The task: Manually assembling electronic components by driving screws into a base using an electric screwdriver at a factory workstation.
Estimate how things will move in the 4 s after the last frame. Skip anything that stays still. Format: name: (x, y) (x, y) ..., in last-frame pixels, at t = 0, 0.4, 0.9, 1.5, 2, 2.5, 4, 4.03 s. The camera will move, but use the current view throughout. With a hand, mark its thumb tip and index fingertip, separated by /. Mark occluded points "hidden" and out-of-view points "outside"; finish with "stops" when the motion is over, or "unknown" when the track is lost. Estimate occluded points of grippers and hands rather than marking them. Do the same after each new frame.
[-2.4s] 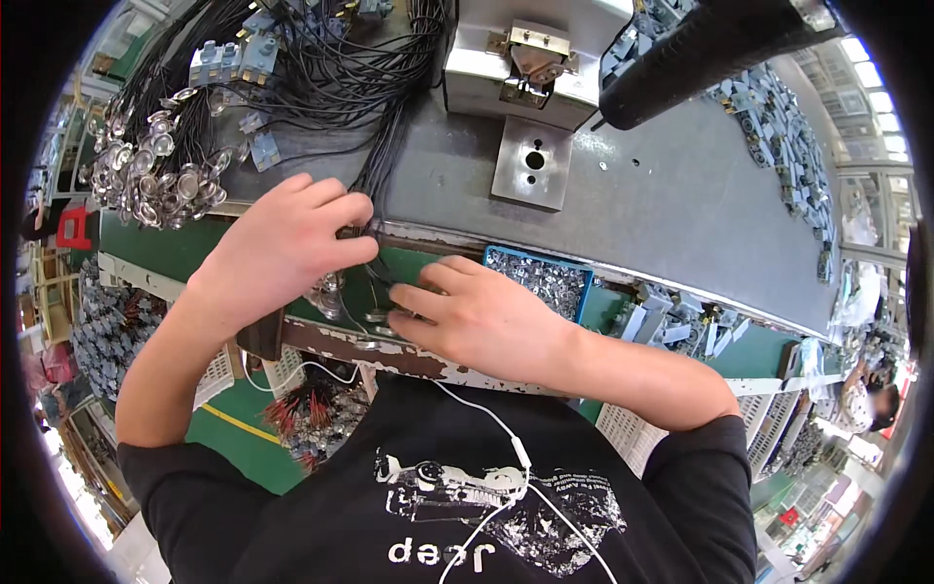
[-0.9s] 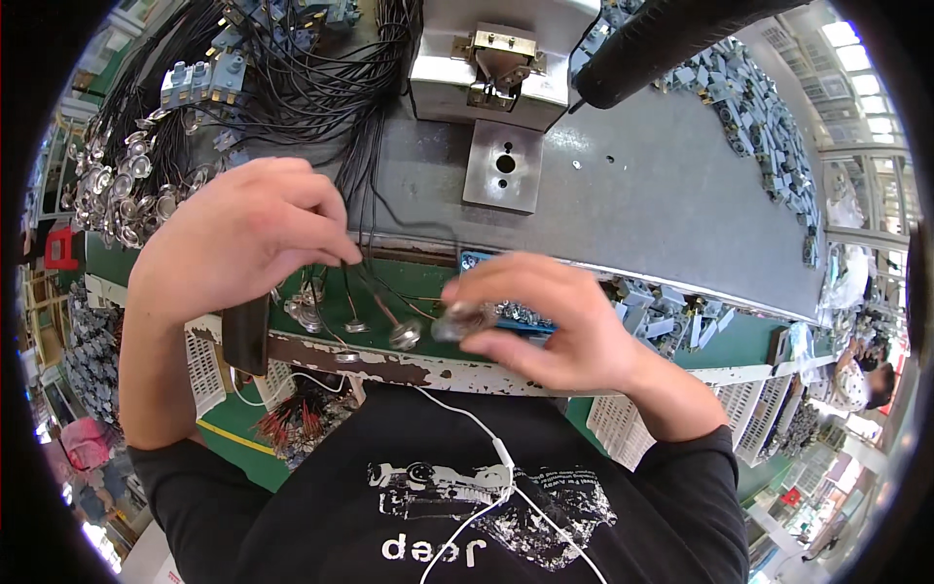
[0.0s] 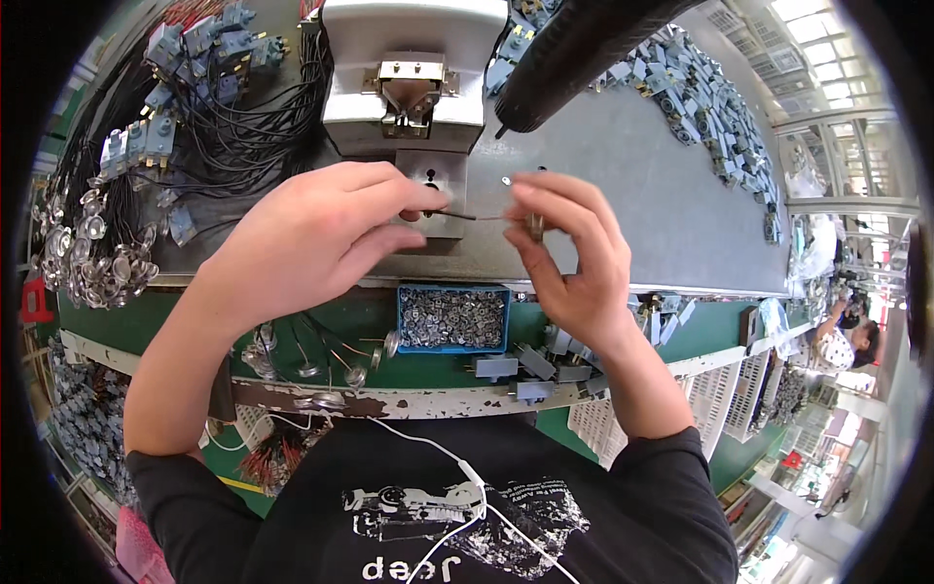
black electric screwdriver: (584, 47) (584, 47) (584, 47) (584, 47) (584, 47) (584, 47) (537, 1) outside
metal disc with black lead: (534, 225) (461, 258) (465, 264) (418, 281) (432, 266) (420, 283) (434, 192) (434, 193)
left hand: (391, 237)/(419, 211) (370, 237)/(394, 223) (400, 253)/(418, 245) (398, 309)/(419, 291) (407, 299)/(425, 278) (392, 307)/(412, 291) (423, 217)/(411, 196) (424, 217)/(413, 197)
right hand: (513, 233)/(514, 189) (461, 249)/(439, 249) (466, 292)/(441, 245) (500, 249)/(475, 236) (598, 129)/(590, 106) (437, 207)/(426, 183) outside outside

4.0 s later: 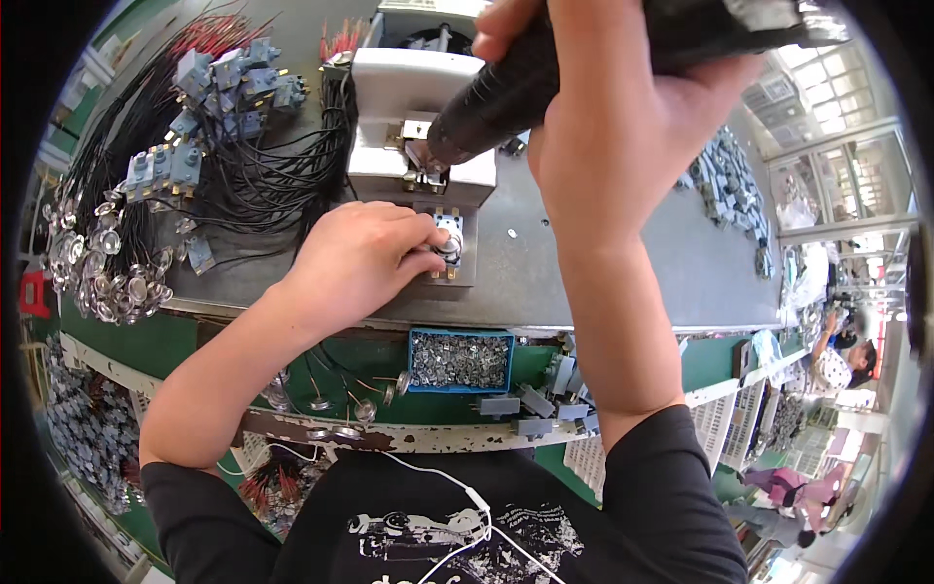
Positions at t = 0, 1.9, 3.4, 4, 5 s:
black electric screwdriver: (547, 70) (594, 67) (614, 126) (580, 36) (671, 133)
right hand: outside (436, 53)/outside (633, 76)/(700, 42) outside (532, 74)/(649, 23)

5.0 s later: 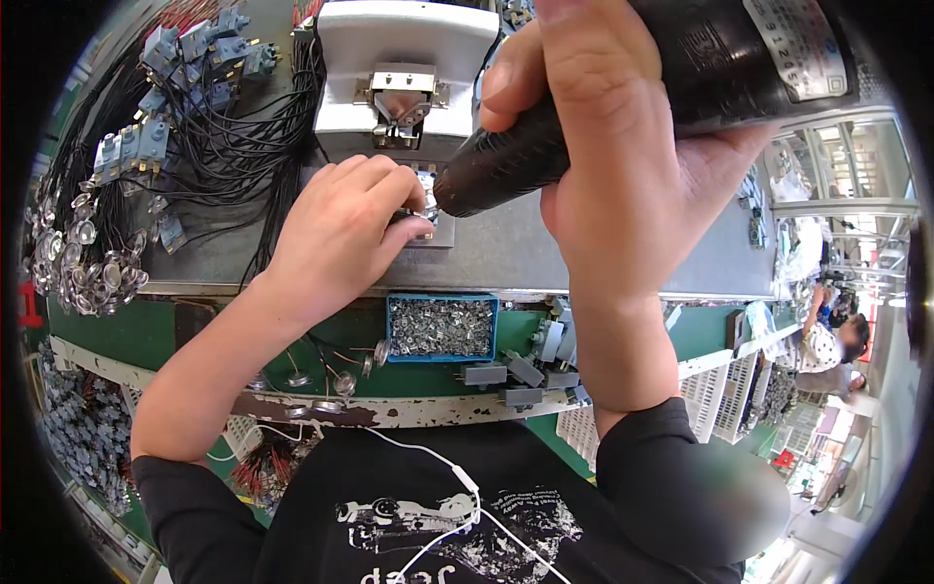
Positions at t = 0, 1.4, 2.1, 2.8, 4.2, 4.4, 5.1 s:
black electric screwdriver: (664, 80) (654, 80) (665, 83) (627, 85) outside outside (462, 33)
left hand: (420, 226)/(407, 206) (417, 228)/(418, 190) (421, 228)/(425, 189) (391, 209)/(387, 193) (442, 298)/(451, 291) (426, 311)/(433, 302) (393, 218)/(393, 208)
right hand: outside (496, 38)/outside (606, 49)/(759, 17) (527, 41)/outside unknown

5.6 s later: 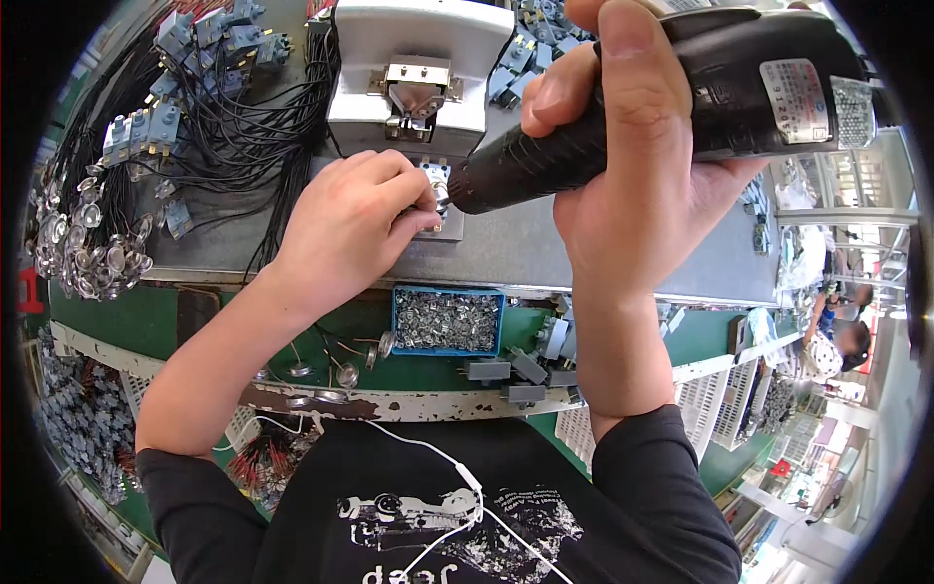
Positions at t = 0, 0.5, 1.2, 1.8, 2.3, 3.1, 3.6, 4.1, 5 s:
black electric screwdriver: (693, 99) (687, 100) (600, 65) (584, 43) (584, 70) (616, 40) stops
metal disc with black lead: (439, 193) (432, 191) (418, 200) (426, 208) hidden hidden hidden hidden hidden
grey-blue plastic base: (436, 196) (433, 196) (423, 207) (429, 213) (272, 68) hidden hidden hidden hidden
grey-blue plastic base: hidden hidden hidden hidden hidden (586, 317) (594, 295) (578, 274) (454, 195)
metal disc with black lead: (385, 343) (385, 343) (385, 343) (385, 343) (385, 343) (385, 343) (385, 343) (385, 343) (364, 348)
left hand: (427, 221)/(414, 208) (428, 221)/(415, 182) (427, 220)/(415, 184) (427, 223)/(438, 180) (273, 87)/(269, 49) outside (433, 545)/(400, 555) (366, 431)/(329, 395) (274, 312)/(290, 299)
right hand: outside (566, 14)/(574, 1) (434, 48)/(448, 17) (475, 31)/(472, 6) (669, 44)/(781, 38) (588, 321)/(582, 300) (617, 300)/(609, 278) (602, 283)/(597, 259) (467, 207)/(452, 161)

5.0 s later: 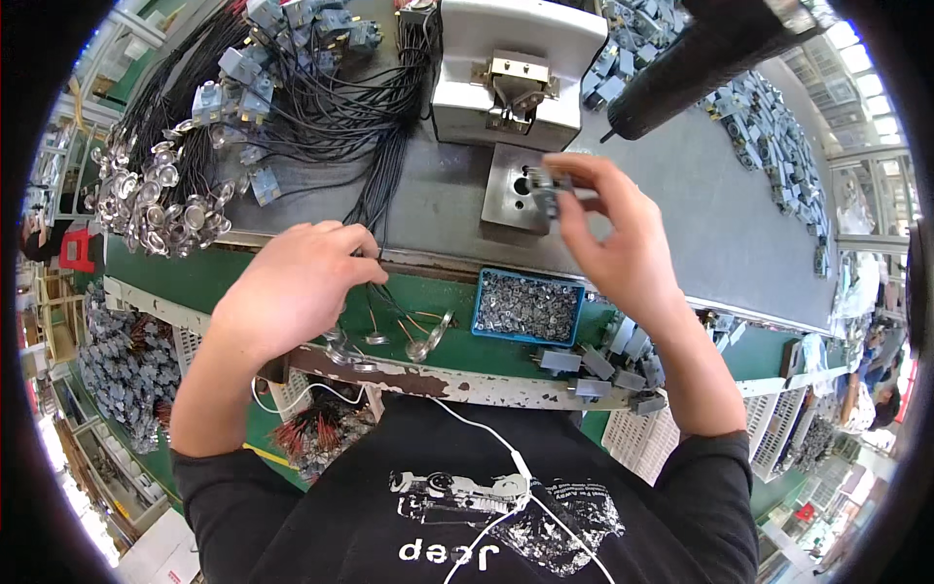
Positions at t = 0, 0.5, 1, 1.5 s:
grey-blue plastic base: (549, 190) (526, 185) stops
metal disc with black lead: (438, 331) (522, 322) (563, 306) (568, 258)
left hand: (360, 285)/(376, 274) (413, 290)/(411, 277) (447, 289)/(471, 270) (450, 239)/(483, 227)
right hand: (559, 203)/(549, 159) (538, 212)/(527, 158) (523, 219)/(524, 176) (547, 264)/(536, 235)

